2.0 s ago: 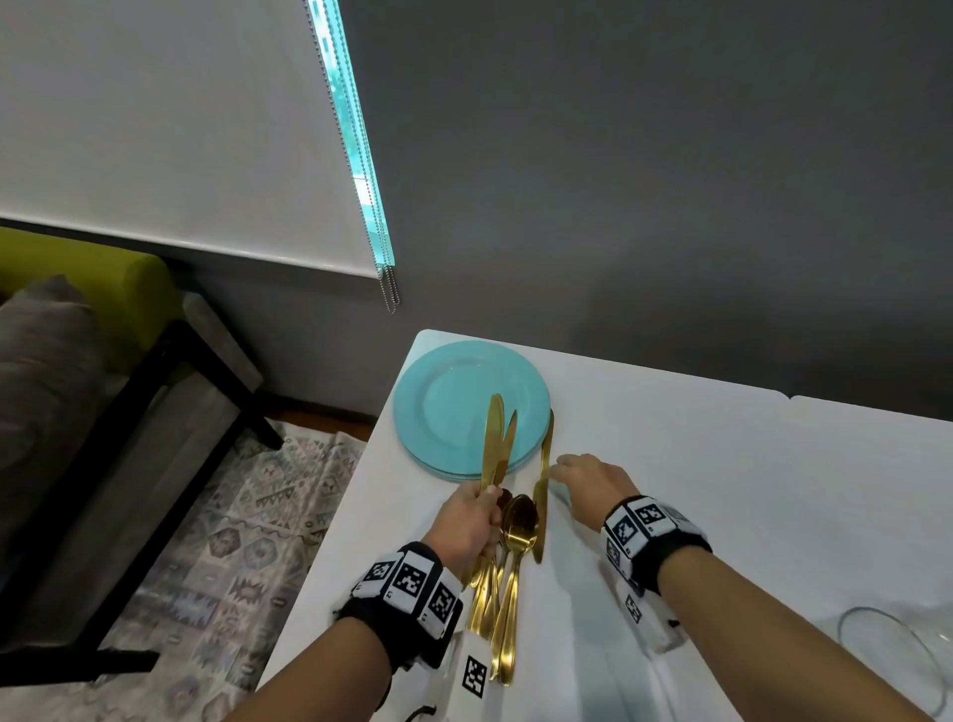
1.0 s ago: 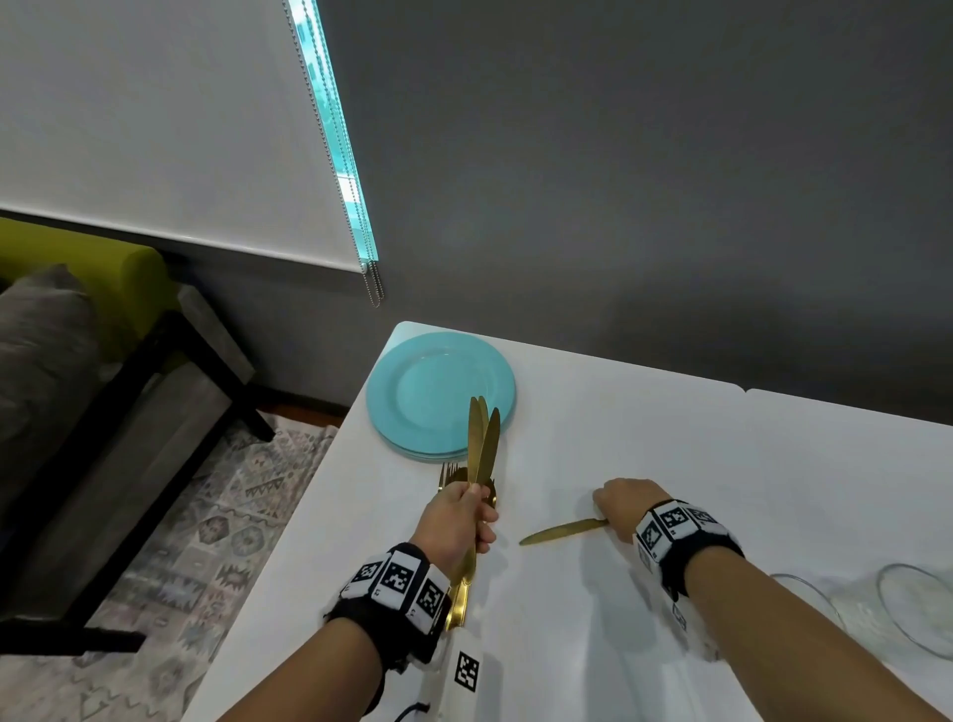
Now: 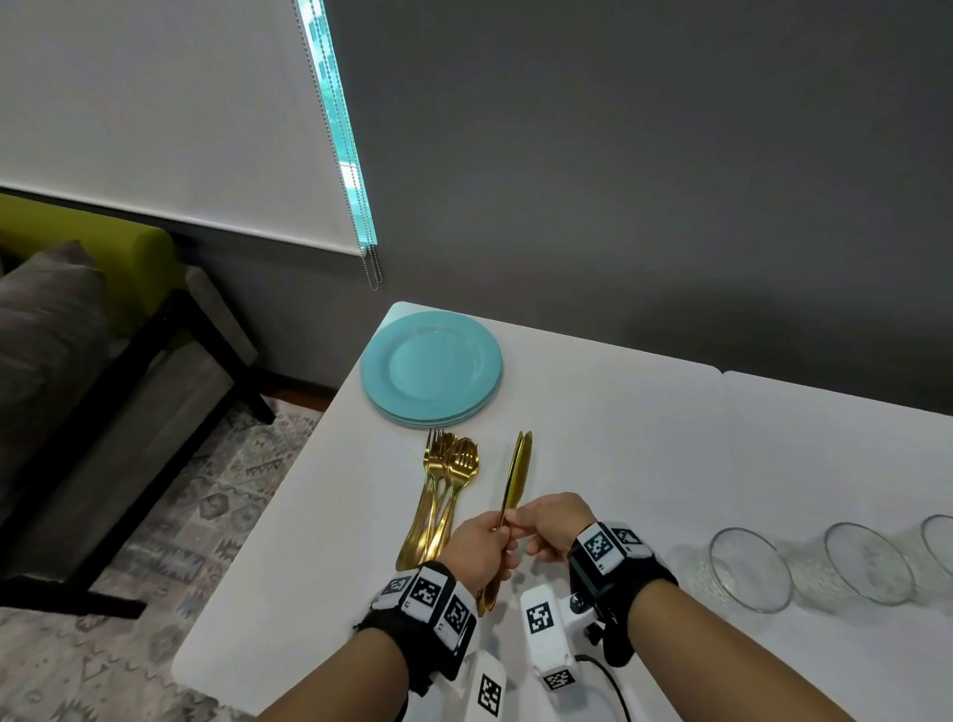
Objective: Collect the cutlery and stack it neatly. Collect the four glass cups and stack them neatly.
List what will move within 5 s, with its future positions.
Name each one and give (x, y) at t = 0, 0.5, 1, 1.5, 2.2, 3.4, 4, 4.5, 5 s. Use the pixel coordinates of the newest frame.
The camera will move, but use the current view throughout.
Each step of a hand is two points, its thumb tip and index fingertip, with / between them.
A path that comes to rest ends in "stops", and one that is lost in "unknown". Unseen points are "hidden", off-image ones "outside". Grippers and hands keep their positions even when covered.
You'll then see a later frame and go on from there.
bunch of gold knives: (506, 514) (493, 514) (493, 503) (483, 496) (477, 481) stops
gold knife: (512, 509) (501, 510) (498, 501) (488, 494) hidden hidden hidden hidden hidden
clear glass cup: (740, 572) (740, 572) (740, 572) (740, 572) hidden (670, 497) (546, 383) (537, 363) (537, 359)
clear glass cup: (855, 566) (855, 566) (855, 566) (855, 566) (855, 566) (843, 556) (666, 433) (603, 387) (592, 367)
left hand: (502, 527)/(524, 531) (477, 531)/(476, 517) (477, 515)/(474, 504) (464, 507)/(465, 495) (605, 490)/(598, 472) (680, 539)/(636, 483) (565, 411)/(523, 381) (555, 387)/(511, 367) (565, 400)/(512, 380)
right hand: (506, 513)/(510, 527) (497, 531)/(500, 539) (494, 524)/(494, 527) (486, 517)/(486, 518) (654, 468)/(655, 472) (798, 589)/(845, 552) (641, 465)/(672, 438) (579, 415)/(614, 393) (611, 439)/(627, 413)

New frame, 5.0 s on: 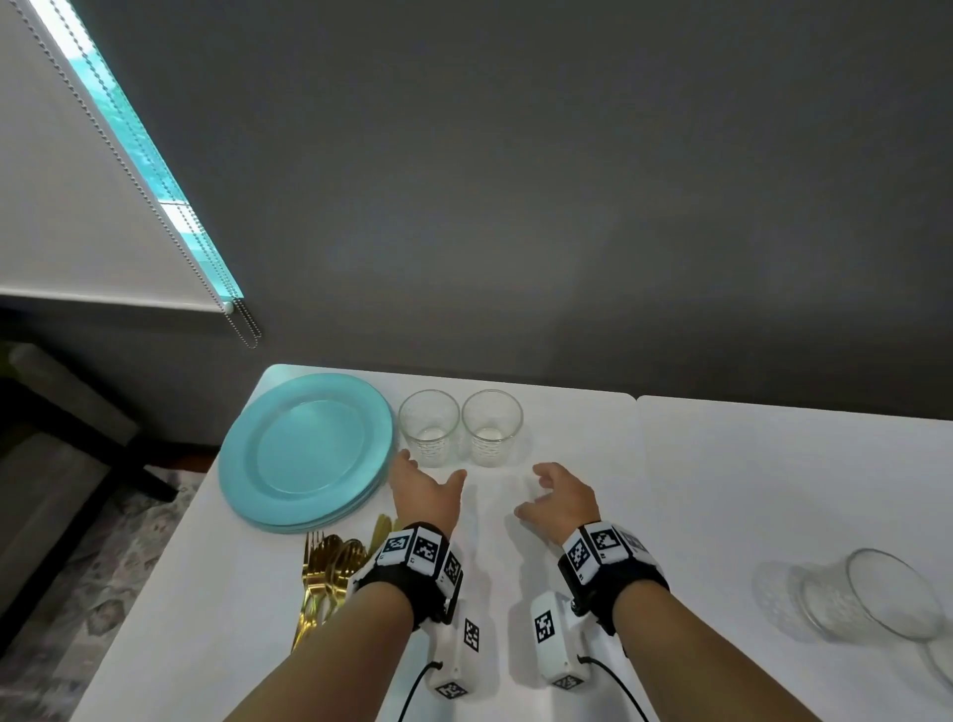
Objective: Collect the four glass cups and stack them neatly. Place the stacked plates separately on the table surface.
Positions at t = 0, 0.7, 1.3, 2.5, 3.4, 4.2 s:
clear glass cup: (870, 597) (870, 597) (861, 589) (439, 486) (413, 481) (413, 481)
clear glass cup: (940, 655) (940, 655) outside (522, 502) (484, 488) (484, 488)
left hand: (463, 469)/(404, 450) (860, 649)/(758, 554) (885, 648)/(814, 566) (457, 522)/(420, 471) (421, 519)/(368, 452) (275, 490)/(270, 509)
right hand: (518, 510)/(536, 469) outside (945, 671)/outside (498, 546)/(535, 498) (521, 529)/(537, 474) (527, 537)/(547, 492)

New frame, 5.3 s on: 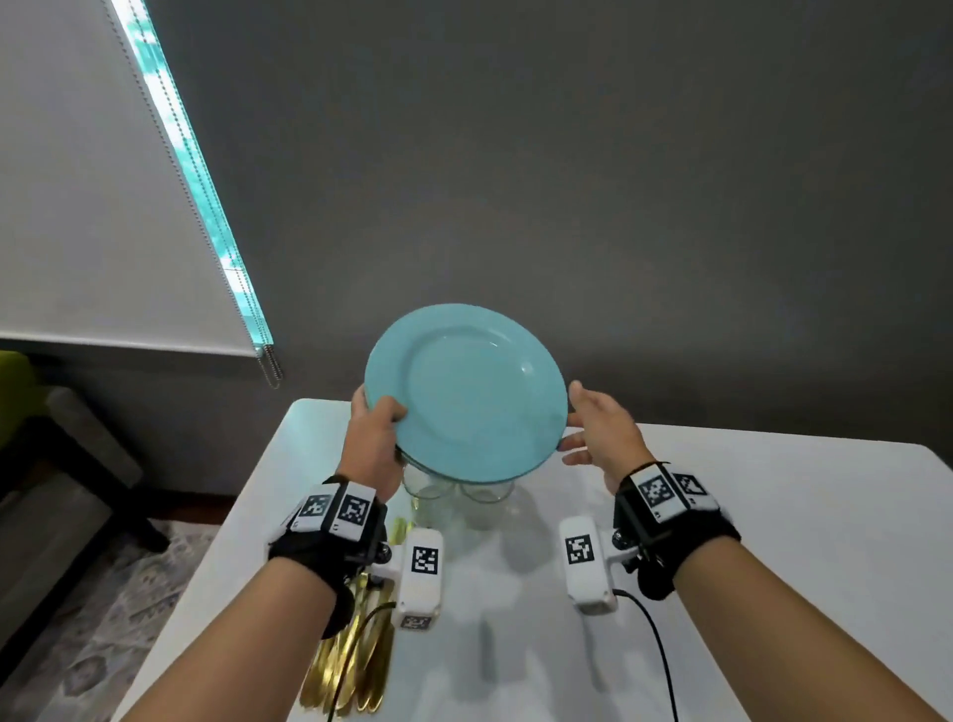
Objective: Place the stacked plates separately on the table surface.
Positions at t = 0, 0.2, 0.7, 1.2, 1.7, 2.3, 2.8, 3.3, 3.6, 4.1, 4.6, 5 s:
turquoise plate: (466, 393) (552, 425) (721, 479) (813, 512) (897, 531) (902, 521) stops
turquoise plate: hidden hidden hidden (738, 485) (719, 479) (728, 480) (746, 486) (758, 519) (752, 516) (717, 511) (699, 498) (690, 491)
turquoise plate: hidden hidden hidden hidden hidden hidden hidden hidden (696, 487) (611, 466) (623, 472) (646, 475)
left hand: (400, 410)/(393, 377) (507, 431)/(503, 402) (703, 459)/(690, 454) (711, 459)/(699, 458) (687, 453)/(670, 451) (697, 452)/(682, 449) (712, 453)/(695, 450) (703, 476)/(705, 481) (650, 474)/(635, 475) (566, 469)/(536, 465) (574, 475)/(550, 473) (595, 478)/(572, 472)
right hand: (566, 388)/(566, 397) (638, 451)/(655, 438) (829, 514)/(844, 503) (928, 533)/(914, 525) outside outside (952, 541)/outside (822, 504)/(821, 505) (829, 512)/(812, 516) (775, 531)/(763, 529) (733, 539)/(728, 533) (790, 562)/(800, 567)

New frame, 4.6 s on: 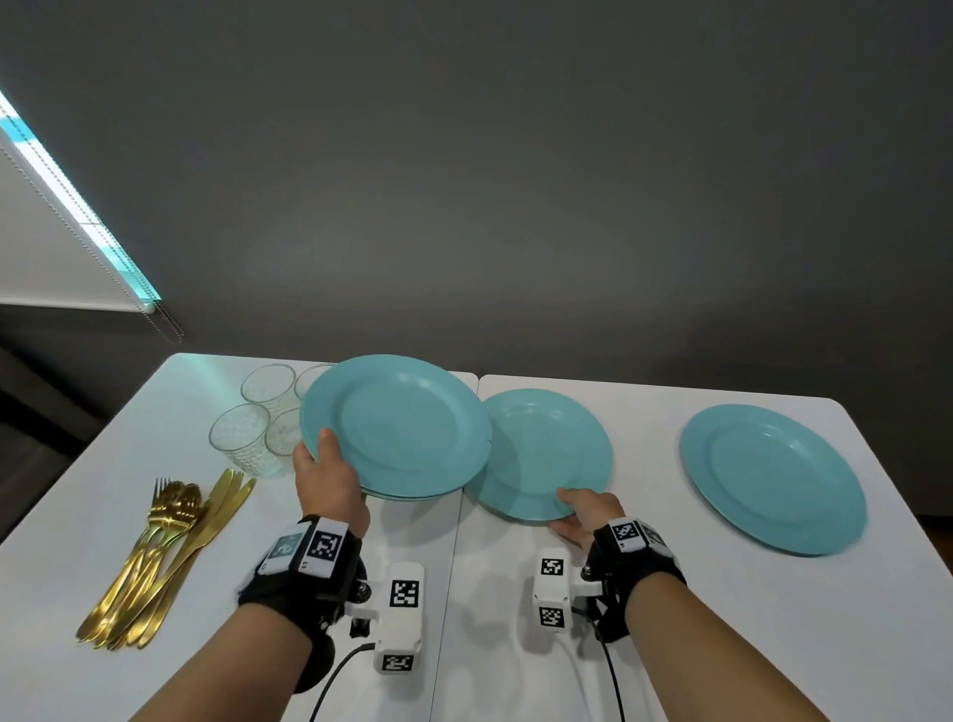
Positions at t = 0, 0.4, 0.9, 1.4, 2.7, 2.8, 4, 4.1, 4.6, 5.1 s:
turquoise plate: (395, 426) (419, 428) (502, 451) (562, 537) outside outside outside stops
turquoise plate: hidden hidden hidden (481, 559) outside outside outside outside outside outside
left hand: (326, 428)/(323, 426) (353, 432)/(351, 425) (414, 439)/(431, 437) (430, 505)/(437, 499) (477, 718)/(476, 685) (477, 721)/(476, 688) outside outside outside outside
right hand: (556, 497)/(560, 491) (616, 522)/(618, 527) (630, 476)/(620, 495) (653, 591)/(645, 579) outside outside outside outside outside outside

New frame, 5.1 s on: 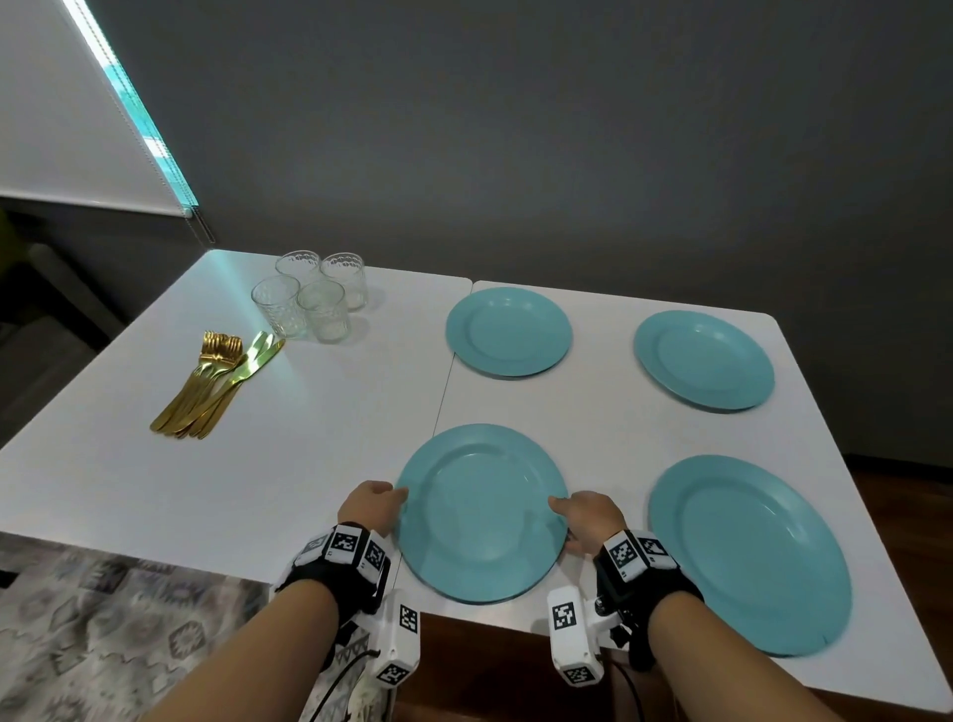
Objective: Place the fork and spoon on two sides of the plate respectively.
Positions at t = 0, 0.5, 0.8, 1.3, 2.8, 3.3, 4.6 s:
turquoise plate: (481, 512) (461, 490) stops
bunch of gold forks and spoons: (198, 383) (198, 383) (198, 383) (204, 377) (266, 375) (279, 404) (310, 418)
gold fork: hidden hidden hidden hidden (317, 380) (377, 451) (392, 493)
left hand: (401, 491)/(401, 495) (360, 453)/(358, 458) (267, 396)/(257, 394) (216, 383)/(182, 386) (293, 371)/(289, 380) (303, 403)/(296, 403) (325, 413)/(326, 417)
right hand: (547, 500)/(553, 514) (507, 429)/(511, 421) (399, 381)/(393, 378) (304, 379)/(299, 379) (294, 378)/(287, 386) (368, 443)/(354, 454) (359, 434)/(362, 434)

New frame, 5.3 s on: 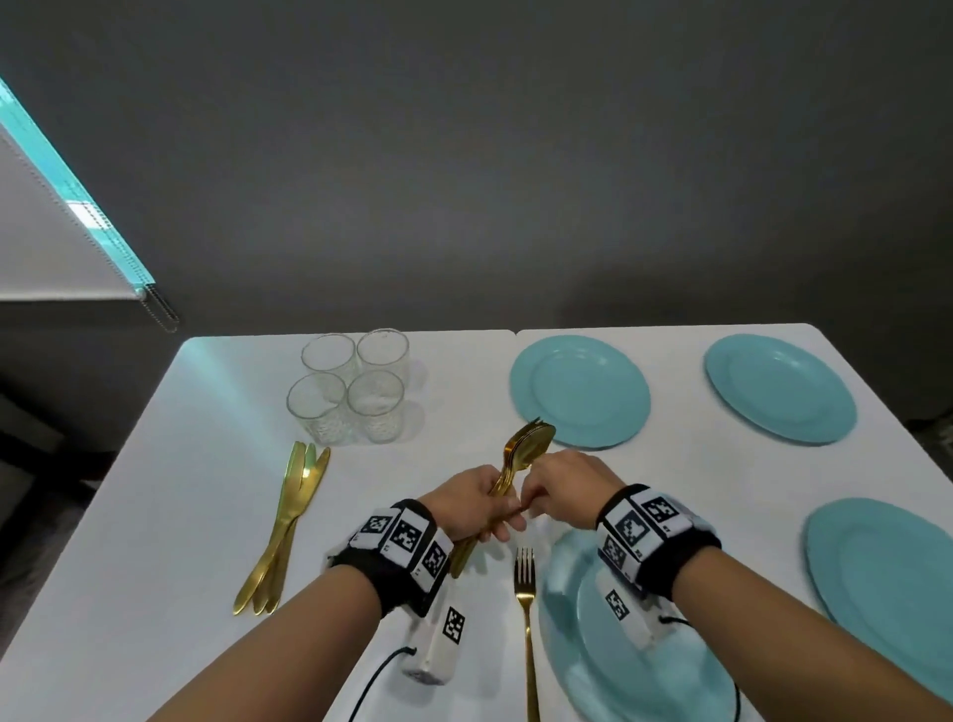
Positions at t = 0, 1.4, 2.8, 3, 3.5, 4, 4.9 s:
bunch of gold forks and spoons: (499, 491) (428, 386) (594, 448) (644, 433) (591, 373) (583, 387) (621, 386)
gold spoon: hidden hidden hidden hidden (696, 390) (667, 382) (685, 341)
left hand: (516, 495)/(513, 497) (440, 375)/(442, 378) (613, 452)/(631, 460) (655, 433)/(675, 439) (599, 365)/(607, 368) (586, 381)/(592, 378) (642, 384)/(650, 384)
right hand: (529, 500)/(520, 500) (504, 379)/(502, 385) (614, 446)/(609, 456) (663, 436)/(650, 439) (693, 402)/(694, 409) (655, 388)/(672, 394) (633, 378)/(617, 379)

